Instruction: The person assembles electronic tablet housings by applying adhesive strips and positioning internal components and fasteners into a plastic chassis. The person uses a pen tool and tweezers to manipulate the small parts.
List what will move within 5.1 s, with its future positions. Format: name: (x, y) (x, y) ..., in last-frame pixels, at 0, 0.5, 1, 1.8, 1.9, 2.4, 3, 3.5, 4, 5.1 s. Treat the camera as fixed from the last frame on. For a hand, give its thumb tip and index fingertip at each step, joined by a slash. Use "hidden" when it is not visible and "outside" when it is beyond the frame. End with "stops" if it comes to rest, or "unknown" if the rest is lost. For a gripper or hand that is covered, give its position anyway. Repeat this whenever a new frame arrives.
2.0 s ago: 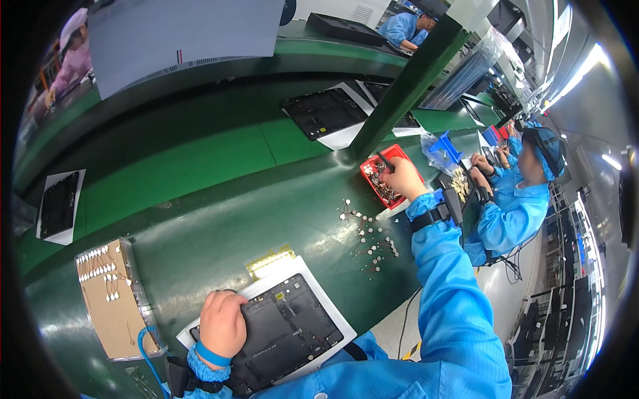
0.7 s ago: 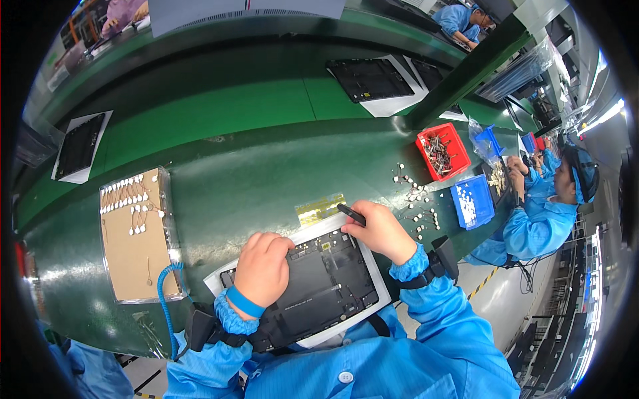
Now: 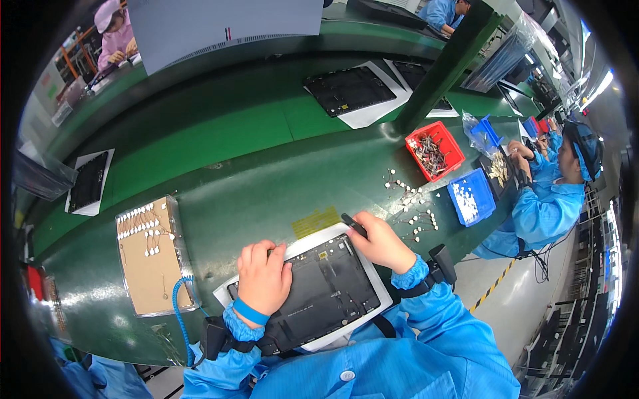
black tablet housing: (312, 294) (308, 226) (210, 131) (205, 133) stops
white foam sheet: (313, 284) (319, 208) (215, 130) (211, 135) stops
black tablet housing: (349, 90) (349, 90) (349, 90) (349, 90) (349, 90) (349, 90) (349, 90) (349, 90) (349, 90) (292, 96)
white foam sheet: (361, 98) (361, 98) (361, 98) (361, 98) (361, 98) (361, 98) (361, 98) (361, 98) (361, 98) (303, 103)
black tweezers: (354, 225) (435, 233) (394, 235) (371, 240) (370, 241) (371, 239) (373, 240) (372, 240) (373, 241) (382, 245)
left hand: (285, 267)/(282, 254) (238, 214)/(239, 213) (200, 156)/(193, 153) (330, 286)/(335, 254) stops
right hand: (350, 234)/(353, 226) (445, 218)/(422, 226) (372, 239)/(378, 229) (350, 242)/(358, 235) (350, 242)/(358, 235) (352, 241)/(361, 234) (353, 240)/(362, 235) (352, 240)/(361, 235) (351, 242)/(360, 235) (360, 243)/(373, 238)

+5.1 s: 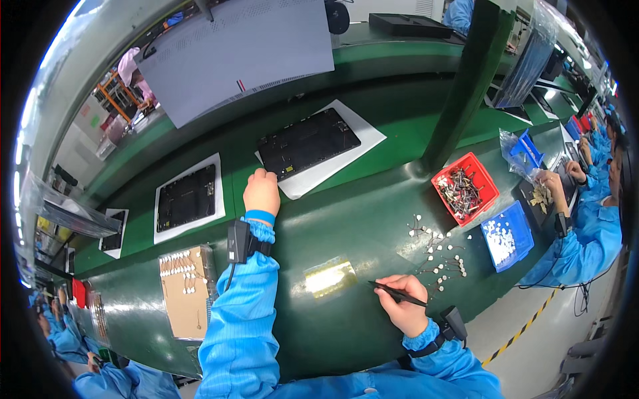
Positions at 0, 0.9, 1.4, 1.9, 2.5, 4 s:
black tablet housing: (309, 144) (304, 152) (290, 145) (249, 128) (291, 368) (308, 339)
white foam sheet: (319, 151) (308, 153) (295, 147) (238, 160) (350, 364) (333, 331)
black tweezers: (399, 294) (392, 294) (391, 292) (400, 285) (471, 294) (360, 307)
left hand: (270, 185)/(272, 181) (268, 198)/(270, 195) (249, 176)/(250, 175) (206, 141)/(160, 142) (315, 309)/(319, 289) (315, 312)/(315, 307)
right hand: (378, 291)/(390, 288) (373, 293)/(383, 287) (372, 292)/(381, 288) (381, 286)/(392, 282) (452, 289)/(468, 285) (343, 312)/(350, 305)

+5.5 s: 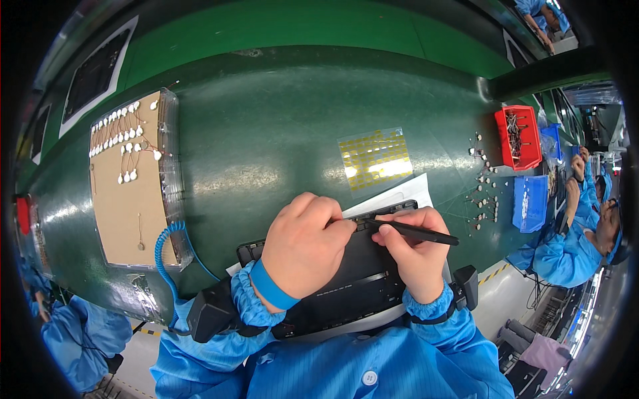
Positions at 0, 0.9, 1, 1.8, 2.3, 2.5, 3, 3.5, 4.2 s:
black tablet housing: (337, 273) (337, 273) (337, 273) (336, 272) (338, 273) (344, 272) (359, 269) (354, 269) (346, 272)
black tweezers: (411, 230) (409, 236) (409, 236) (403, 239) (406, 239) (426, 248) (493, 228) (461, 289) (390, 305)
small round wired component: hidden hidden hidden hidden hidden hidden (489, 212) (453, 245) (376, 298)
left hand: (339, 234)/(347, 229) (333, 236)/(350, 227) (331, 235)/(351, 227) (333, 233)/(342, 221) (322, 228)/(339, 219) (314, 226)/(333, 218) (310, 223)/(327, 215) (310, 218)/(329, 211) (314, 217)/(334, 213)
right hand: (384, 228)/(398, 223) (378, 232)/(395, 230) (378, 232)/(395, 230) (372, 235)/(388, 232) (374, 235)/(389, 229) (392, 242)/(406, 235) (493, 230)/(493, 222) (441, 280)/(442, 278) (385, 305)/(385, 299)

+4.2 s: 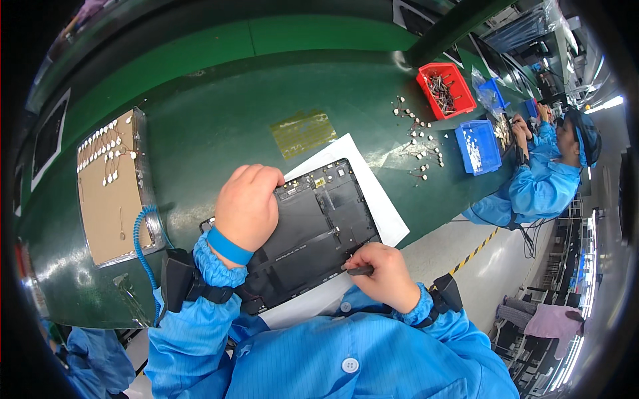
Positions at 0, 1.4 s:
black tweezers: (359, 270) (439, 83)
right hand: (355, 272)/(352, 265) (432, 94)/(438, 94)

